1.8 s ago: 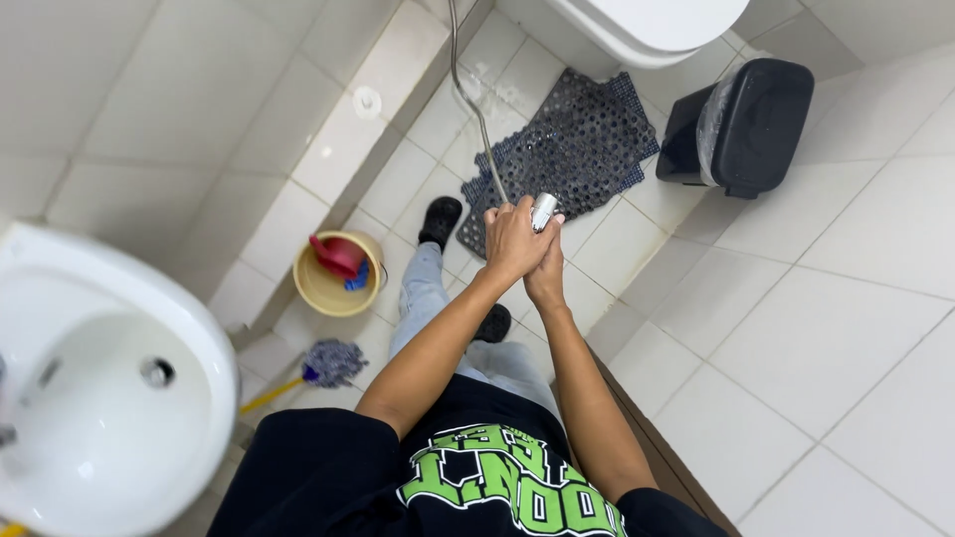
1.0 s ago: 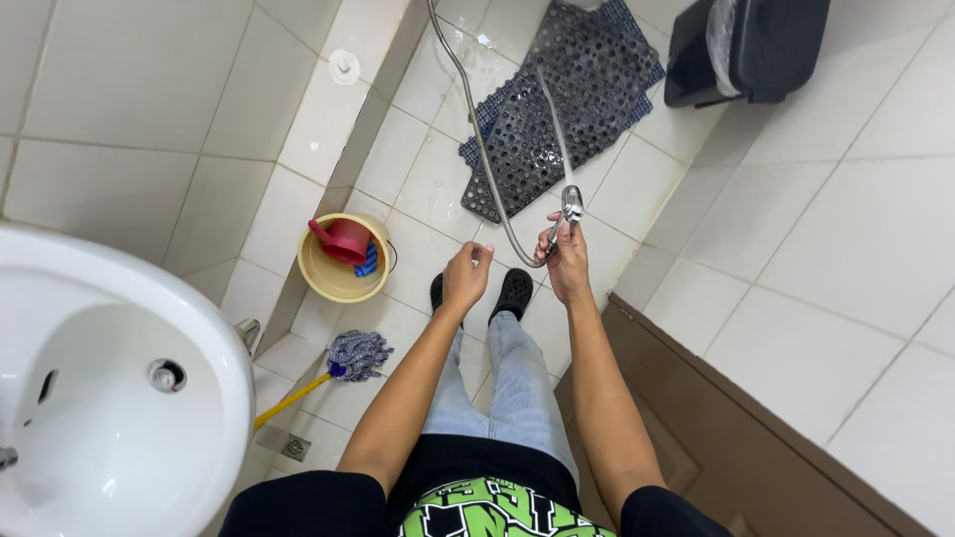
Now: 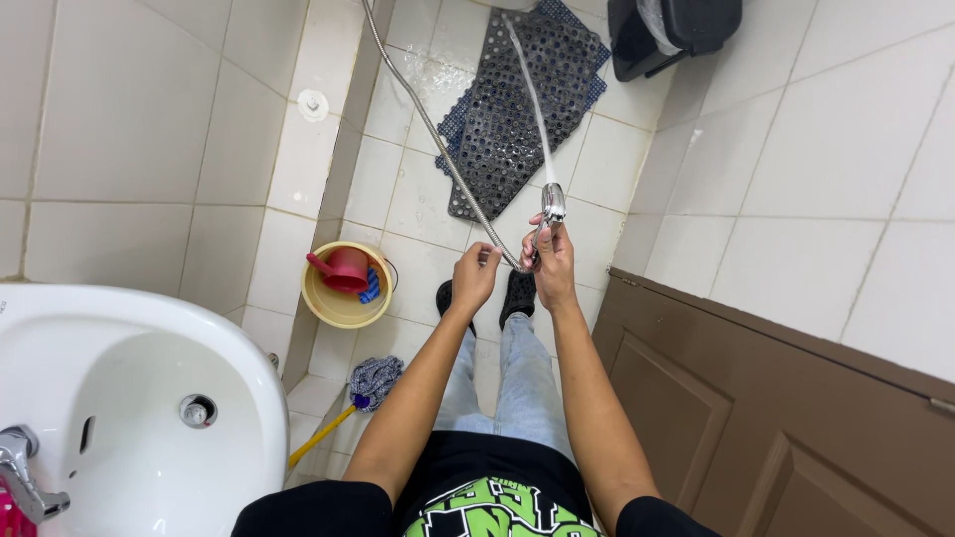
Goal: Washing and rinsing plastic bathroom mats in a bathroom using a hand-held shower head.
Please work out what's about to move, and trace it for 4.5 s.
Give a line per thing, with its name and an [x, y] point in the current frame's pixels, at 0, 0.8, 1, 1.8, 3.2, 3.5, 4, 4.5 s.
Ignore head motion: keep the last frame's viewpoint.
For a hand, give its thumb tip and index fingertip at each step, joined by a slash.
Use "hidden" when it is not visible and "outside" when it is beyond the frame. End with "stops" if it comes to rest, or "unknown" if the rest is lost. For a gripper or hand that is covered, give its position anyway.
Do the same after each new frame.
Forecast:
chrome hand-held shower head: [552, 207] [580, 232] [594, 232] [584, 223] [578, 271] [565, 288] [542, 292] [522, 285]
left hand: [499, 249]/[492, 252] [570, 259]/[567, 244] [582, 257]/[580, 245] [576, 249]/[572, 235] [567, 293]/[565, 279] [552, 309]/[552, 293] [532, 317]/[532, 297] [515, 314]/[511, 292]
right hand: [546, 229]/[533, 224] [564, 253]/[558, 240] [574, 252]/[570, 238] [566, 245]/[561, 232] [562, 290]/[549, 283] [546, 306]/[535, 303] [525, 310]/[515, 301] [509, 305]/[497, 299]

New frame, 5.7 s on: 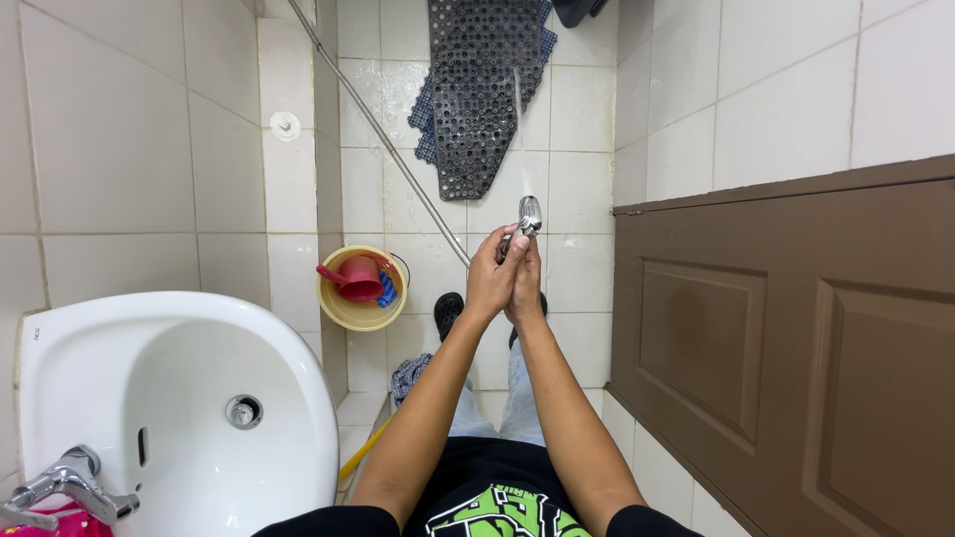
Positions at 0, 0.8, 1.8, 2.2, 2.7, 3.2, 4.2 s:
chrome hand-held shower head: [528, 218] [491, 225] [529, 234] [520, 227] [496, 223] [499, 223] [452, 184]
left hand: [525, 239]/[517, 228] [493, 245]/[480, 238] [526, 251]/[515, 242] [520, 245]/[507, 238] [498, 241]/[483, 234] [511, 225]/[481, 212] [446, 196]/[455, 202]
right hand: [522, 240]/[509, 234] [493, 247]/[477, 243] [518, 251]/[505, 251] [513, 247]/[499, 248] [498, 245]/[482, 244] [511, 227]/[487, 220] [456, 137]/[459, 127]

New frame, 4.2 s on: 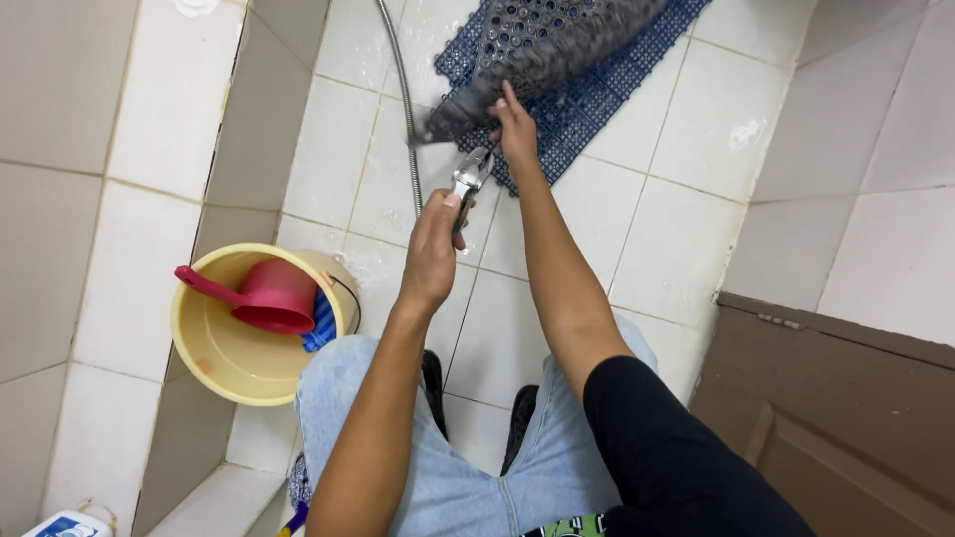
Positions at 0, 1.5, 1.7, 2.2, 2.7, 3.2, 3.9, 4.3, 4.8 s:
chrome hand-held shower head: [472, 175] [431, 255] [429, 261] [481, 231] [565, 207] [598, 193] [602, 207] [585, 200] [558, 194]
grey perforated bath mat: [555, 42] [565, 50] [567, 42] [602, 78] [611, 147] stops
left hand: [449, 196]/[467, 216] [410, 277]/[422, 277] [410, 285]/[419, 280] [463, 248]/[473, 257] [564, 220]/[548, 228] [583, 212]/[579, 225] [601, 219]/[582, 232] [587, 210]/[565, 224] [565, 198]/[538, 212]
right hand: [505, 103]/[513, 89] [449, 146]/[434, 137] [451, 151]/[442, 152] [589, 220]/[588, 222] [581, 245]/[586, 238] [519, 278]/[522, 268] [515, 294]/[523, 285] [512, 303]/[521, 301] [504, 312]/[516, 311]

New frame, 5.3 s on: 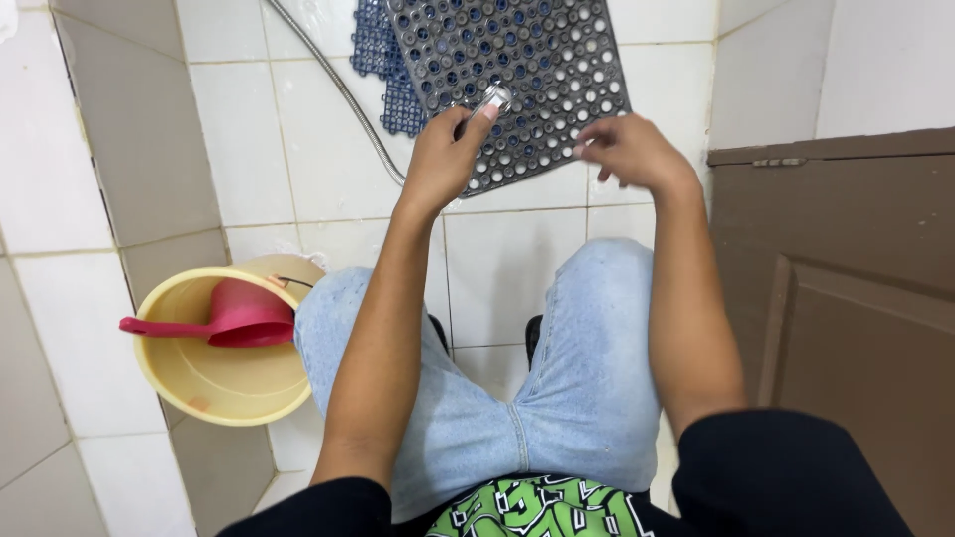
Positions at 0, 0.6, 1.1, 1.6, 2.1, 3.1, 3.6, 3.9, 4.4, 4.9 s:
chrome hand-held shower head: [492, 103] [466, 105] [417, 86] outside hidden hidden hidden hidden hidden hidden
grey perforated bath mat: [510, 67] [497, 21] outside outside hidden hidden hidden hidden outside outside
left hand: [493, 107]/[479, 139] [463, 124]/[462, 149] [408, 105]/[423, 122] outside unknown
right hand: [574, 156]/[578, 146] [617, 118]/[646, 117] [673, 5]/[677, 13] unknown

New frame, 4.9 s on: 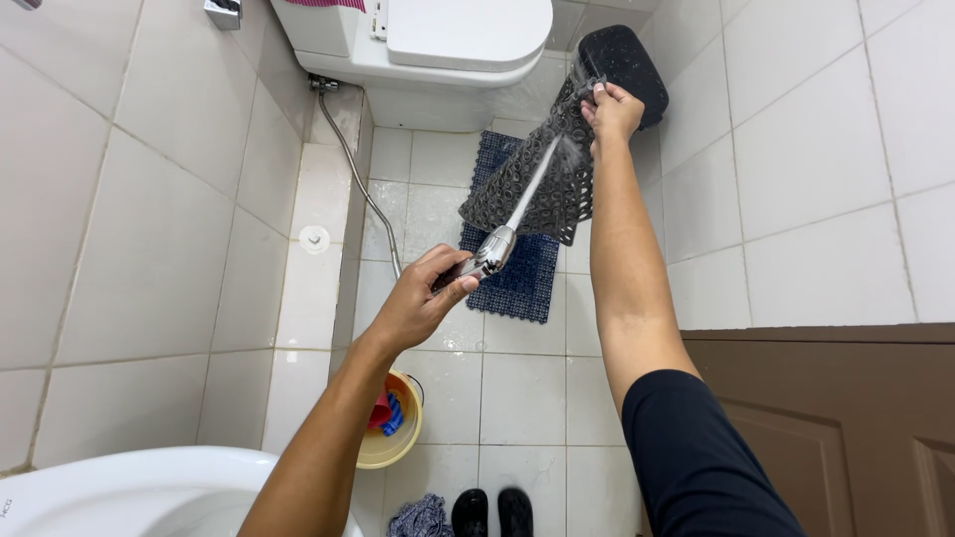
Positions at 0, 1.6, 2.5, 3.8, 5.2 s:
chrome hand-held shower head: [492, 252] [486, 251] [494, 305] [478, 299] [369, 465]
grey perforated bath mat: [537, 179] hidden [510, 279] [522, 272] [563, 281]
left hand: [480, 281]/[478, 273] [481, 285]/[465, 265] [499, 318]/[479, 312] [488, 311]/[461, 306] [380, 447]/[373, 456]

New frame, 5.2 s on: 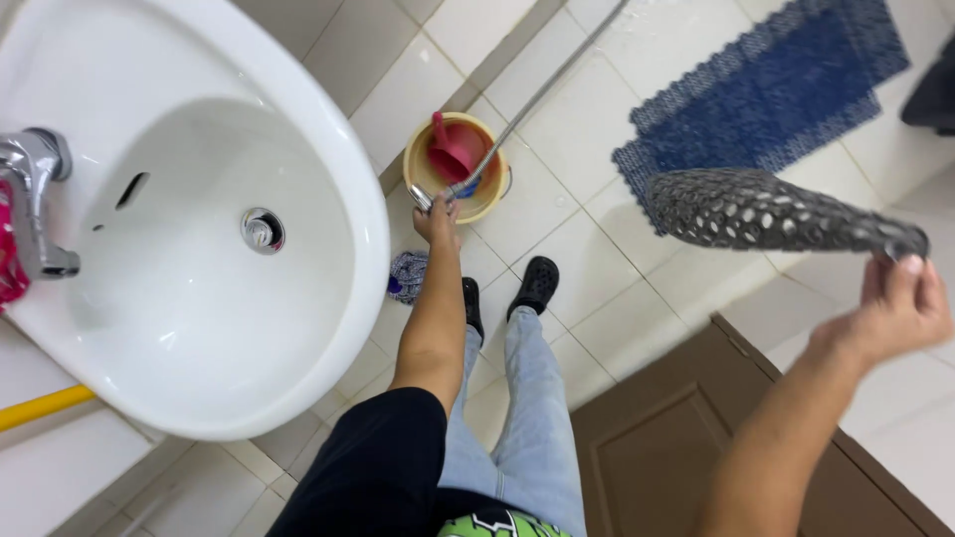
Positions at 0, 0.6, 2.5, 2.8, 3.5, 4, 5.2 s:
chrome hand-held shower head: [422, 197] [488, 166] stops
grey perforated bath mat: [761, 212] [648, 206] outside outside [289, 295] [263, 253] [251, 269]
left hand: [441, 191]/[431, 192] [465, 192]/[446, 196] [602, 292]/[589, 278] [525, 468]/[508, 448] [123, 311]/[130, 314] [102, 241]/[90, 238] [713, 290]/[692, 277]
right hand: [915, 255]/[916, 248] [771, 264]/[768, 259] unknown

